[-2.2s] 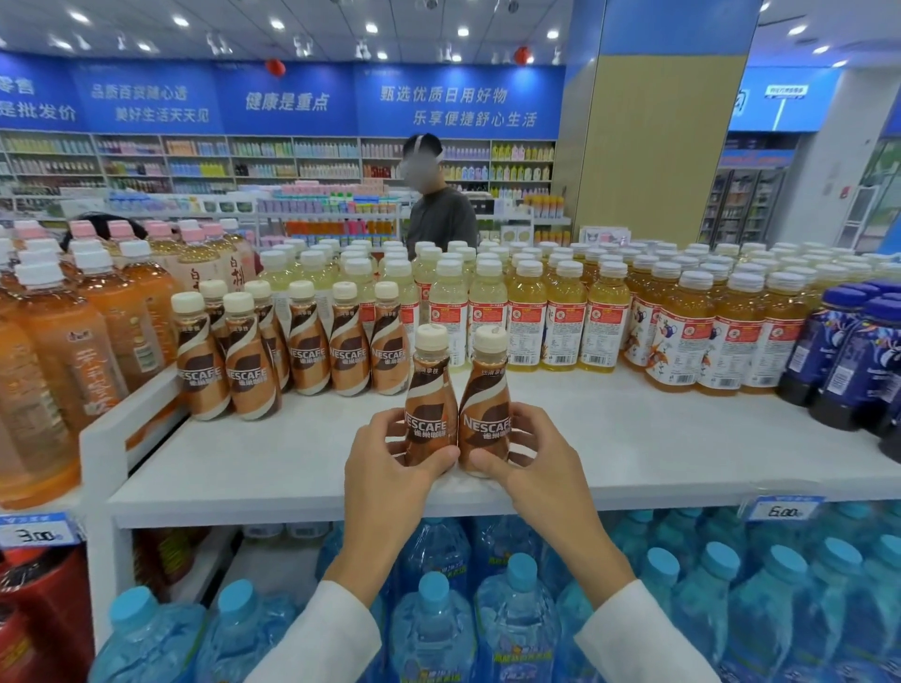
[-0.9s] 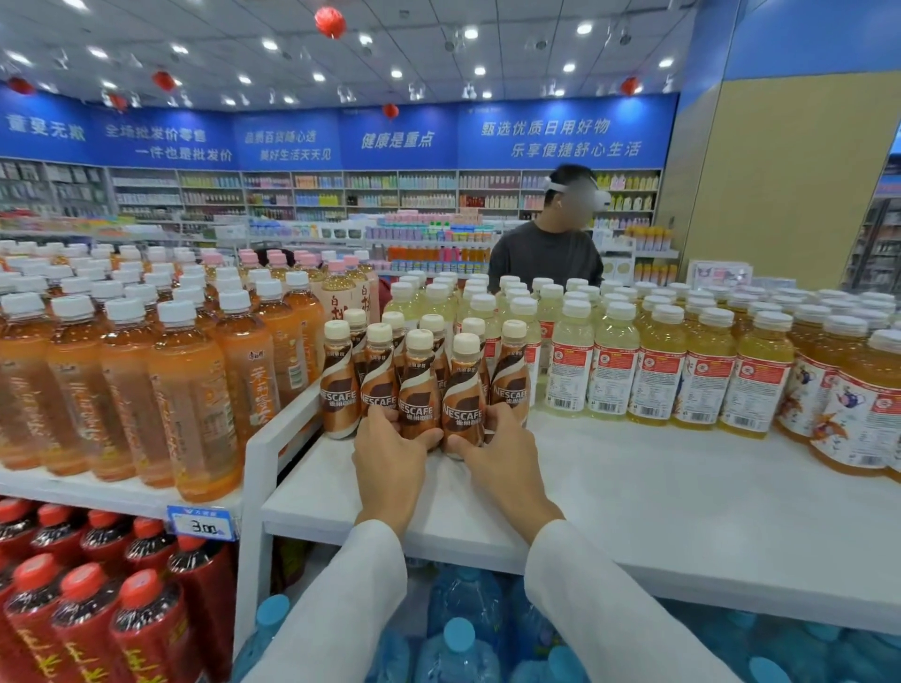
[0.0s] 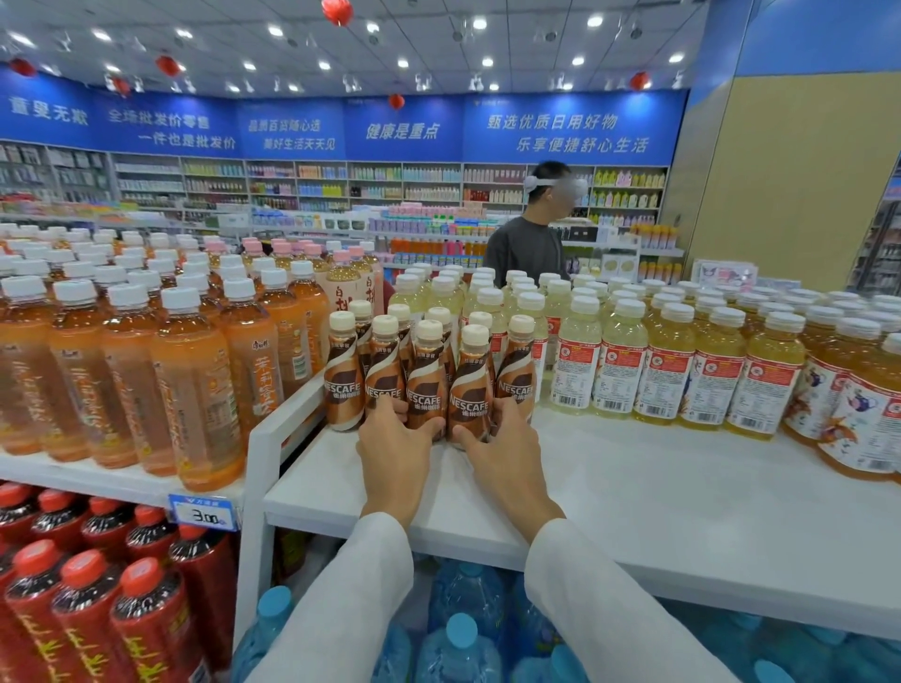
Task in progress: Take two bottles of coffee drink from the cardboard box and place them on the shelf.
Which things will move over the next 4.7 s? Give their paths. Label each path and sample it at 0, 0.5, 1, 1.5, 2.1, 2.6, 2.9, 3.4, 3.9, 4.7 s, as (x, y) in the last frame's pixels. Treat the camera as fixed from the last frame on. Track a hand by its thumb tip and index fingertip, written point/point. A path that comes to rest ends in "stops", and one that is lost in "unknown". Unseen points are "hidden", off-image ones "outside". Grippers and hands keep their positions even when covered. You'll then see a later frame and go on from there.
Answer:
left hand: (440, 416)/(407, 405) (434, 441)/(407, 431) outside outside outside outside outside unknown
right hand: (455, 421)/(485, 398) (475, 453)/(500, 424) outside/(386, 635) outside outside outside outside outside outside outside

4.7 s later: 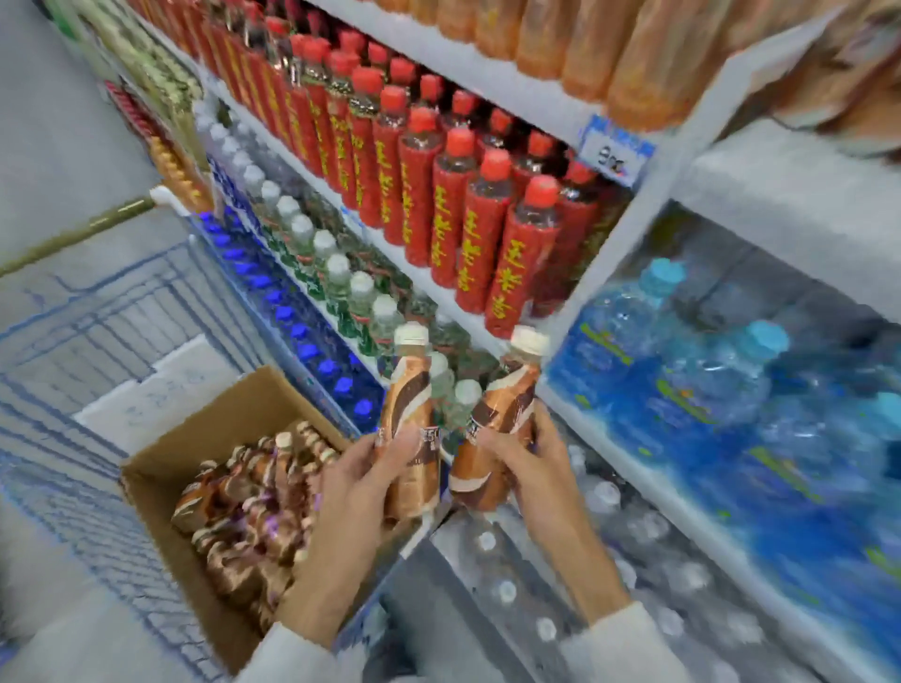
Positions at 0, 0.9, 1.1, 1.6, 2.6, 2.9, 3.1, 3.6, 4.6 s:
brown Nescafe coffee bottle: (408, 425) outside outside outside outside outside outside outside outside
brown Nescafe coffee bottle: (497, 420) hidden outside outside outside outside outside outside outside
left hand: (425, 438)/(426, 442) outside outside outside outside outside outside outside (881, 109)/(834, 58)
right hand: (469, 444)/(481, 409) outside outside outside outside outside outside outside outside

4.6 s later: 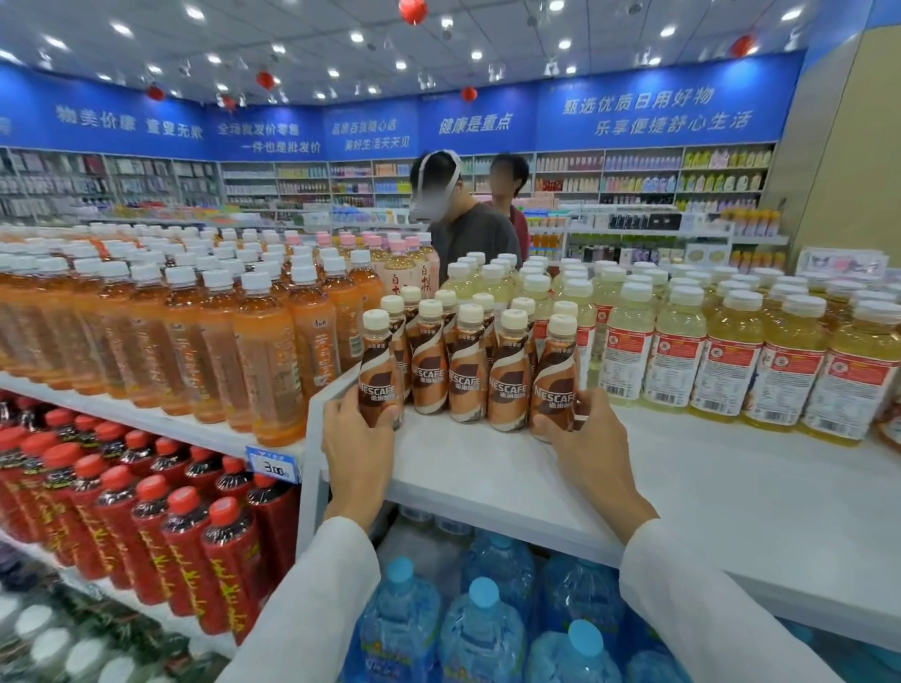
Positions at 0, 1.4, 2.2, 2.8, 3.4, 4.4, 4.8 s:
left hand: (394, 403)/(364, 383) (401, 427)/(376, 416) outside outside outside outside outside
right hand: (536, 416)/(570, 391) (563, 453)/(587, 422) outside outside outside outside outside

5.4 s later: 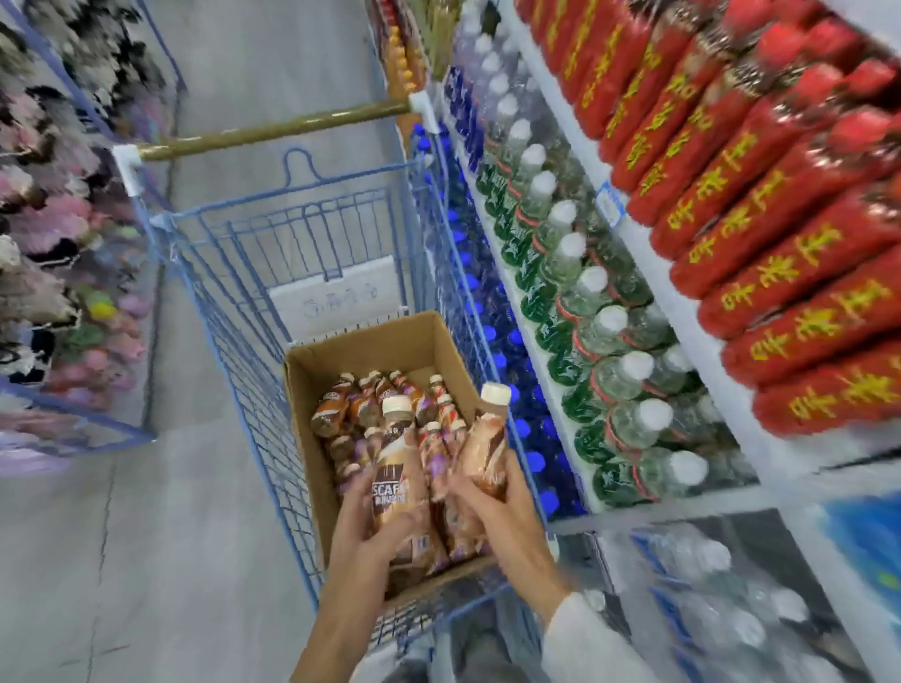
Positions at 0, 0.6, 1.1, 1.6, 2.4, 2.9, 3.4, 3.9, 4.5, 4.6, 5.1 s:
brown Nescafe coffee bottle: (401, 486) outside hidden hidden hidden hidden outside outside outside outside outside
brown Nescafe coffee bottle: (479, 465) outside hidden hidden hidden hidden hidden hidden hidden hidden hidden
left hand: (425, 510)/(389, 460) outside unknown
right hand: (446, 476)/(475, 440) outside unknown

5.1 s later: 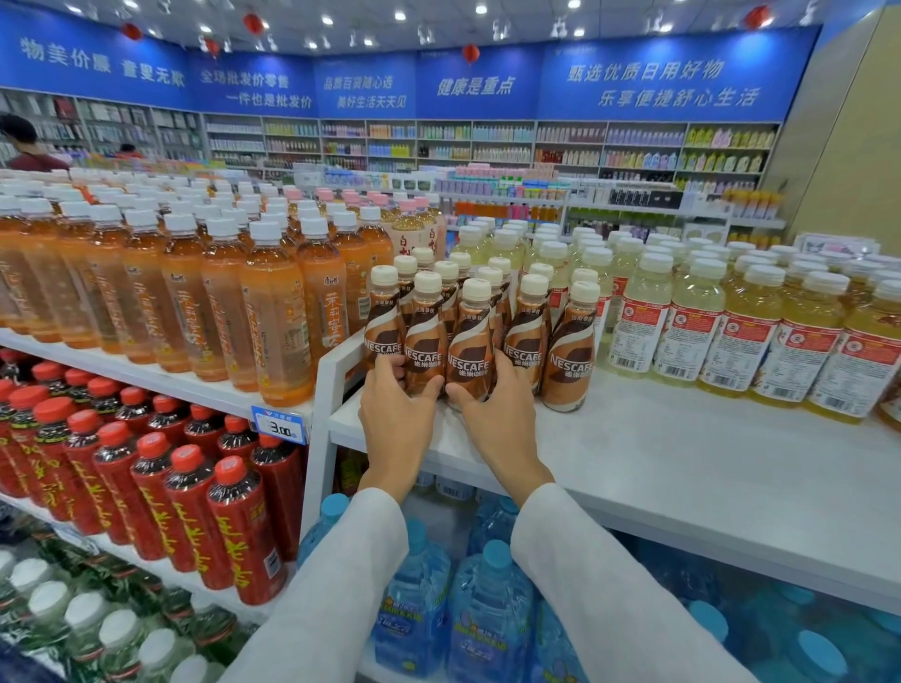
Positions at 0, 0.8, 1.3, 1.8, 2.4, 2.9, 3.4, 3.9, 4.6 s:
left hand: (441, 374)/(405, 355) (375, 504)/(348, 481) outside outside outside outside outside outside outside
right hand: (451, 380)/(495, 346) (465, 505)/(468, 463) outside outside outside outside outside outside outside

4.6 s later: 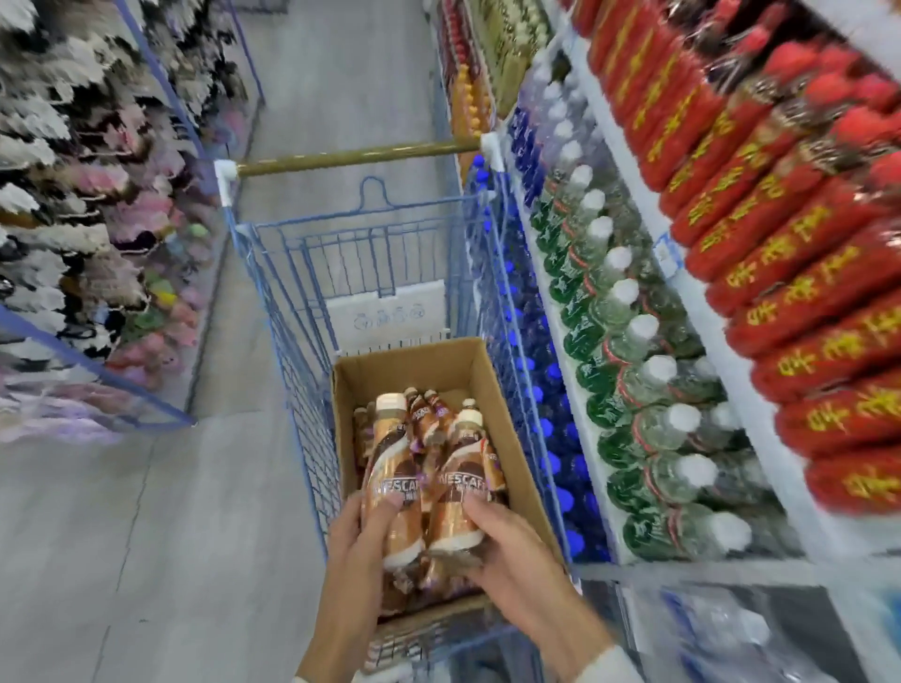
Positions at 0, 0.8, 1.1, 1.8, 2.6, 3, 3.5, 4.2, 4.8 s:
brown Nescafe coffee bottle: (393, 483) outside hidden hidden hidden hidden hidden hidden hidden
brown Nescafe coffee bottle: (459, 483) outside hidden hidden hidden hidden hidden hidden hidden
left hand: (405, 491)/(404, 477) outside unknown
right hand: (457, 512)/(445, 509) outside unknown

